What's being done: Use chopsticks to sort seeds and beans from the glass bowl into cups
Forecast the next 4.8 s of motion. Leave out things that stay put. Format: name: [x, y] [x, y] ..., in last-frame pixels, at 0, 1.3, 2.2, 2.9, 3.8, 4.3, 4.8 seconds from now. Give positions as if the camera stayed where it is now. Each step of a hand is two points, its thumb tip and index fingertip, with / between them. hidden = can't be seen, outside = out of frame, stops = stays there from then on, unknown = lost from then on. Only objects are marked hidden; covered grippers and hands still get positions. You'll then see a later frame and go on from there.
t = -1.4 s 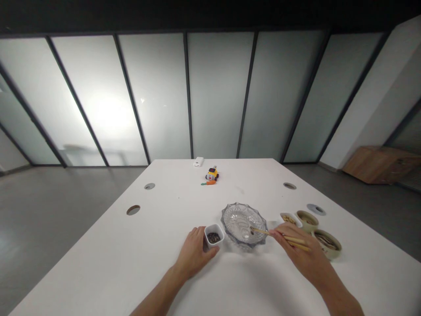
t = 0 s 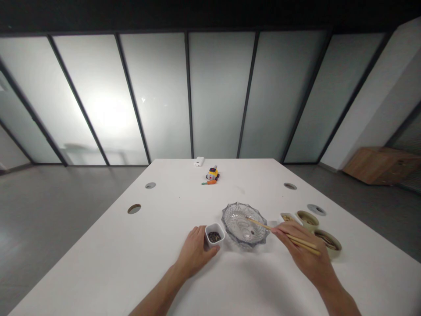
pair of wooden chopsticks: [282, 235] [281, 241] [274, 242] [362, 271] [366, 270] [247, 224] [255, 226]
white square cup of dark seeds: [214, 235] [214, 235] [215, 235] [285, 268] [297, 238] stops
scalloped glass bowl: [244, 226] [244, 226] [244, 226] [244, 226] [244, 226] [244, 226] [258, 226]
left hand: [214, 248]/[210, 241] [213, 248]/[209, 241] [214, 248]/[210, 240] [285, 284]/[272, 255] [297, 251]/[286, 228] [228, 231]/[221, 222] [234, 230]/[226, 218]
right hand: [275, 231]/[274, 235] [269, 233]/[272, 241] [266, 236]/[261, 239] [373, 266]/[344, 260] [377, 272]/[350, 263] [239, 235]/[239, 233] [270, 259]/[251, 232]

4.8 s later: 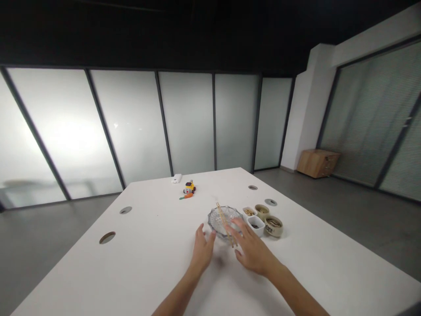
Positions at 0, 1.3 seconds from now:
left hand: [209, 233]/[203, 225] [179, 266]/[178, 251]
right hand: [239, 250]/[222, 230] [191, 282]/[185, 268]

